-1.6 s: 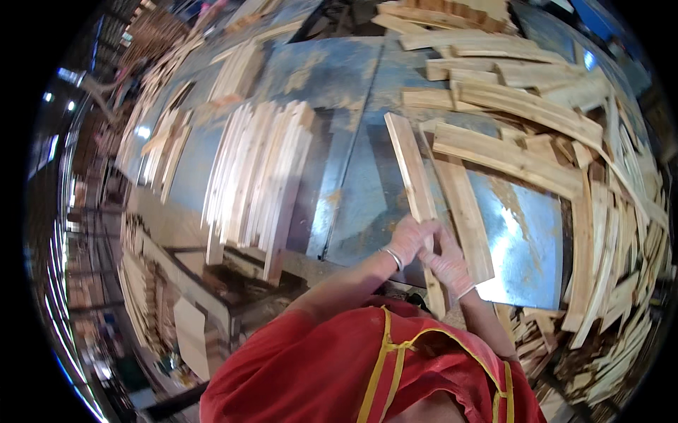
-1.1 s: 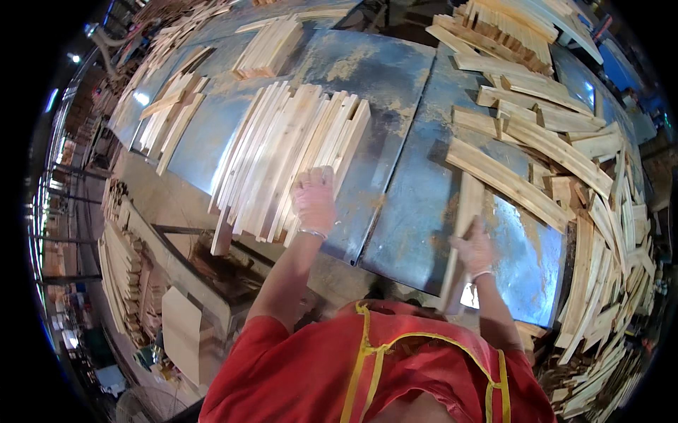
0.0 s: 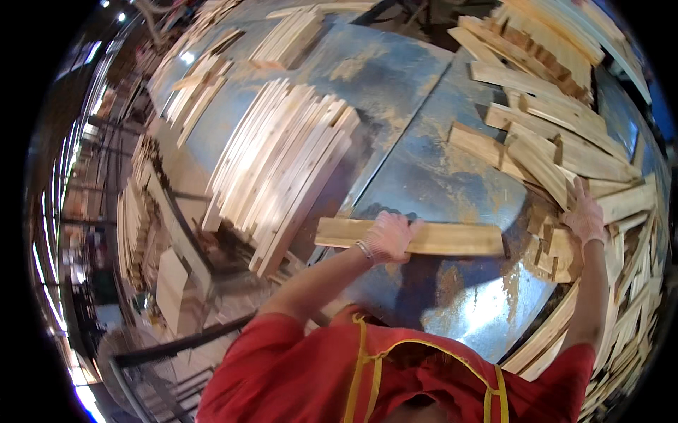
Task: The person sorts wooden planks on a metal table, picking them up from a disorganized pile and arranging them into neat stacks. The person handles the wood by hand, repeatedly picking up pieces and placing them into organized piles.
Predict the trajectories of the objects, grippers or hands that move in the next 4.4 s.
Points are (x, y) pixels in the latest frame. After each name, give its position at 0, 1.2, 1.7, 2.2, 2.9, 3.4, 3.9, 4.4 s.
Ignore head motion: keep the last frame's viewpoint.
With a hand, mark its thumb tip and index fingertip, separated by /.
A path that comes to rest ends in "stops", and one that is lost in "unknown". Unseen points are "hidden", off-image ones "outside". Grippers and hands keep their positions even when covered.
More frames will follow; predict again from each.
long tan wooden plank: (542, 171) (332, 184) (333, 199) (338, 182) (351, 193) (562, 191) stops
knotty wooden plank: hidden (305, 132) (282, 153) (274, 143) hidden hidden hidden hidden
pinkish wooden plank: hidden hidden hidden hidden (536, 377) (536, 377) (515, 356) (423, 215)
left hand: (404, 251)/(407, 223) (292, 177)/(284, 167) (268, 171)/(258, 150) (267, 180)/(263, 151) (264, 175)/(263, 144) (278, 169)/(269, 140) (448, 306)/(473, 274) (391, 261)/(396, 240)
right hand: (570, 213)/(577, 178) (324, 87)/(330, 75) (310, 208)/(335, 199) (319, 189)/(338, 197) (324, 213)/(340, 209) (520, 269)/(537, 260) (537, 338)/(546, 327) (443, 233)/(466, 219)

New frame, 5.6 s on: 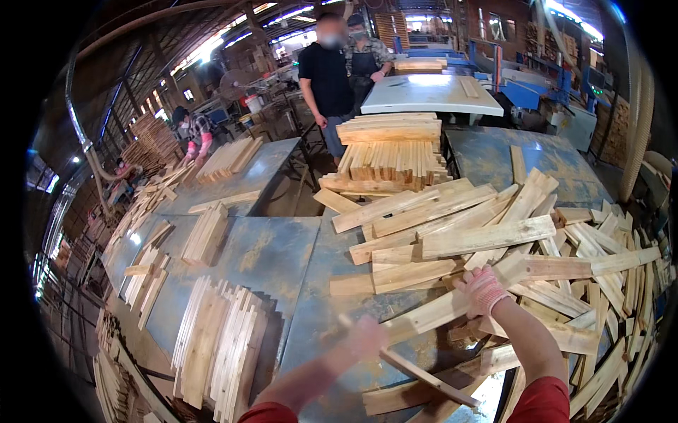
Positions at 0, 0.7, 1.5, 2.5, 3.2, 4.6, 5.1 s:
pinkish wooden plank: (408, 365) (264, 345) (252, 364) hidden hidden hidden hidden
pale knotty wooden plank: (445, 309) (346, 360) (263, 365) (261, 362) hidden hidden hidden
light wooden plank: (424, 391) (424, 391) (424, 391) (277, 361) (274, 361) hidden hidden
golden wooden plank: hidden hidden hidden (379, 335) (428, 309) (307, 374) (502, 395)
wide pale wooden plank: hidden hidden hidden hidden hidden (260, 349) (326, 328)
left hand: (376, 346)/(372, 338) (266, 385)/(260, 377) (296, 386)/(285, 363) (272, 418)/(265, 400) (266, 407)/(251, 387) (242, 375)/(257, 377) (299, 378)/(307, 370)
right hand: (469, 312)/(463, 283) (355, 363)/(348, 366) (486, 334)/(498, 309) (381, 369)/(384, 359) (355, 335)/(357, 308) (290, 359)/(304, 360) (299, 413)/(307, 393)

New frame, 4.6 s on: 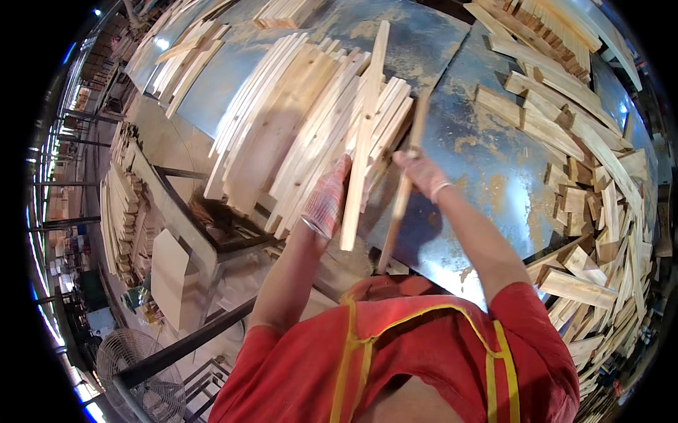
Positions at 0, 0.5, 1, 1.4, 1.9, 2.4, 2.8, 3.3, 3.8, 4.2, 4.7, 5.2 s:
golden wooden plank: (405, 180) (591, 298) hidden hidden hidden hidden hidden hidden hidden hidden hidden hidden
wide pale wooden plank: (366, 132) (471, 136) (490, 160) (504, 179) stops
light wooden plank: hidden hidden (584, 290) (586, 272) (570, 254) (410, 170) (405, 158) stops
wide cream wooden plank: hidden hidden (567, 361) (570, 382) (610, 332) (575, 234) (560, 166) (466, 63) (437, 39) outside outside outside
yellowish wooden plank: hidden hidden hidden hidden hidden hidden hidden (584, 180) (560, 189) (540, 178) (544, 183) (548, 187)
left hand: (349, 162)/(365, 169) (441, 185)/(447, 177) (534, 283)/(558, 261) (542, 284)/(554, 267) (498, 295)/(511, 277) (365, 247)/(366, 222) (477, 243)/(470, 215) (457, 107)/(446, 106) (395, 61)/(388, 59) (353, 41)/(360, 37) (419, 15)/(420, 17) outside/(450, 2)
right hand: (402, 155)/(408, 162) (434, 235)/(438, 208) (551, 357)/(553, 350) (560, 383)/(564, 375) (584, 351)/(592, 337) (551, 290)/(555, 279) (552, 233)/(546, 219) (577, 164)/(592, 143) (552, 191)/(557, 178) (536, 182)/(543, 185) (536, 182)/(542, 180) (533, 182)/(538, 171)

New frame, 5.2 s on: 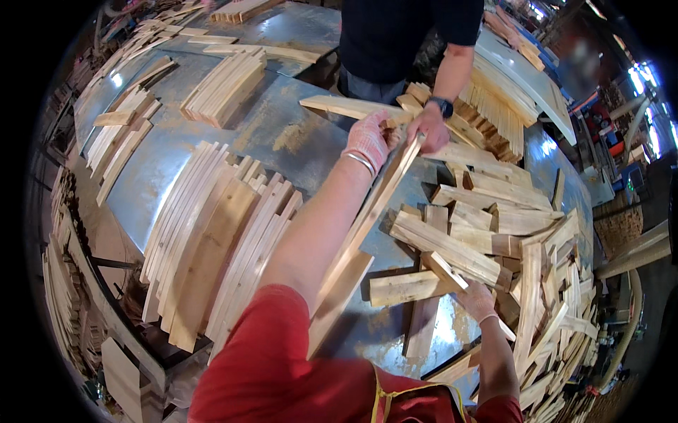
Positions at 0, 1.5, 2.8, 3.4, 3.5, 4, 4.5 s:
wide cream wooden plank: (355, 109) (318, 131) stops
yellowish wooden plank: (471, 296) (427, 278) (348, 324) (320, 298) (320, 298) (320, 298) hidden
tan knotty wooden plank: (411, 288) (411, 288) (411, 288) (413, 262) (436, 235) (348, 319) hidden
bundle of wooden planks: hidden hidden (281, 297) (281, 297) (281, 297) (281, 297) (317, 311)
left hand: (379, 107)/(382, 115) (416, 318)/(414, 299) (288, 354)/(286, 333) (292, 360)/(291, 341) (293, 361)/(292, 342) (205, 340)/(205, 334) (274, 379)/(273, 363)
right hand: (455, 293)/(461, 278) (431, 278)/(427, 258) (334, 323)/(346, 307) (434, 283)/(434, 253) (447, 276)/(452, 241) (361, 284)/(360, 288) (344, 295)/(369, 279)

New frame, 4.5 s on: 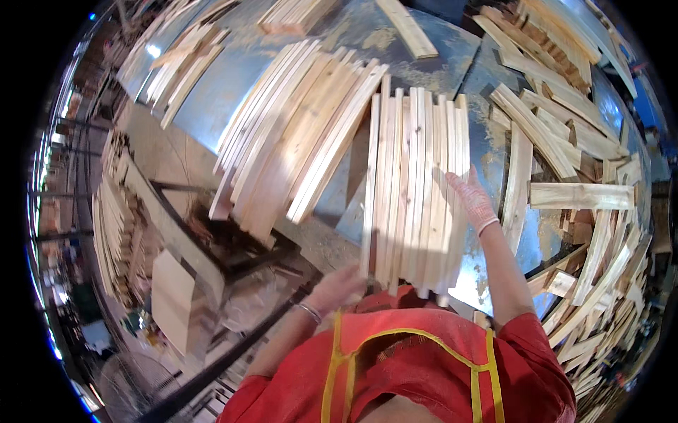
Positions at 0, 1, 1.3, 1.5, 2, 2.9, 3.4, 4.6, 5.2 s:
bundle of wooden planks: (415, 190) (490, 52) (399, 165) (391, 171) (306, 130) stops
bark-edged wooden plank: hidden hidden hidden (411, 175) (400, 174) (403, 131) (297, 124) hidden hidden
small bunch of wooden planks: (533, 129) (533, 129) (533, 129) (533, 129) (533, 129) (533, 129) (533, 129) (533, 129) (521, 120)
left hand: (357, 274)/(356, 258) (421, 94)/(397, 46) (332, 188)/(343, 160) (321, 192)/(328, 176) (345, 249)/(361, 254) (327, 156)/(319, 160) (294, 165)/(268, 134) (242, 150)/(228, 122) (343, 200)/(342, 163)
right hand: (445, 173)/(464, 169) (541, 145)/(537, 118) (430, 221)/(440, 193) (436, 222)/(442, 203) (435, 196)/(447, 182) (447, 147)/(461, 104) (386, 207)/(433, 200) (305, 149)/(346, 144) (525, 150)/(542, 127)

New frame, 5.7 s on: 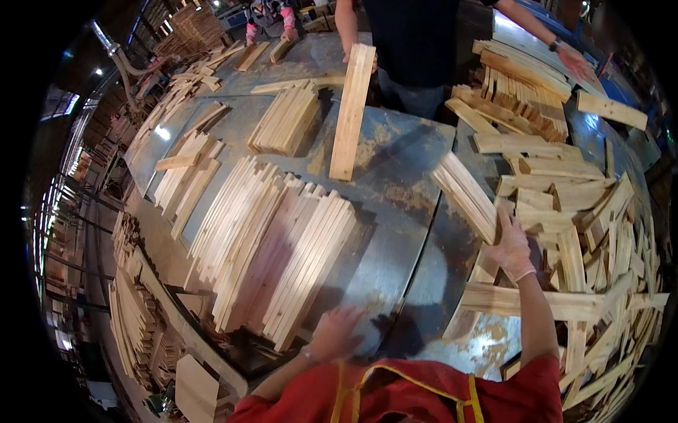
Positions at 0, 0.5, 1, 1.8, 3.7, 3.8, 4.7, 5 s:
wide pale wooden plank: (474, 291) (474, 291) (474, 291) (479, 273) hidden hidden hidden hidden
small bunch of wooden planks: (468, 198) (396, 238) (398, 277) (398, 277) hidden hidden hidden hidden
streaked wooden plank: (535, 302) (535, 302) (484, 326) (334, 281) hidden hidden hidden hidden
tan wooden plank: hidden hidden hidden hidden (579, 347) (577, 344) (503, 296) (485, 293)
left hand: (363, 340)/(362, 310) (362, 307)/(361, 290) (428, 336)/(437, 307) (332, 319)/(318, 294) (451, 374)/(465, 345) (453, 377)/(469, 348) (313, 322)/(300, 299) (414, 326)/(404, 297)
right hand: (484, 250)/(502, 207) (382, 296)/(416, 263) (505, 320)/(504, 319) (461, 301)/(484, 278) (549, 370)/(570, 367) (548, 370)/(571, 363) (491, 326)/(506, 310) (482, 360)/(496, 333)

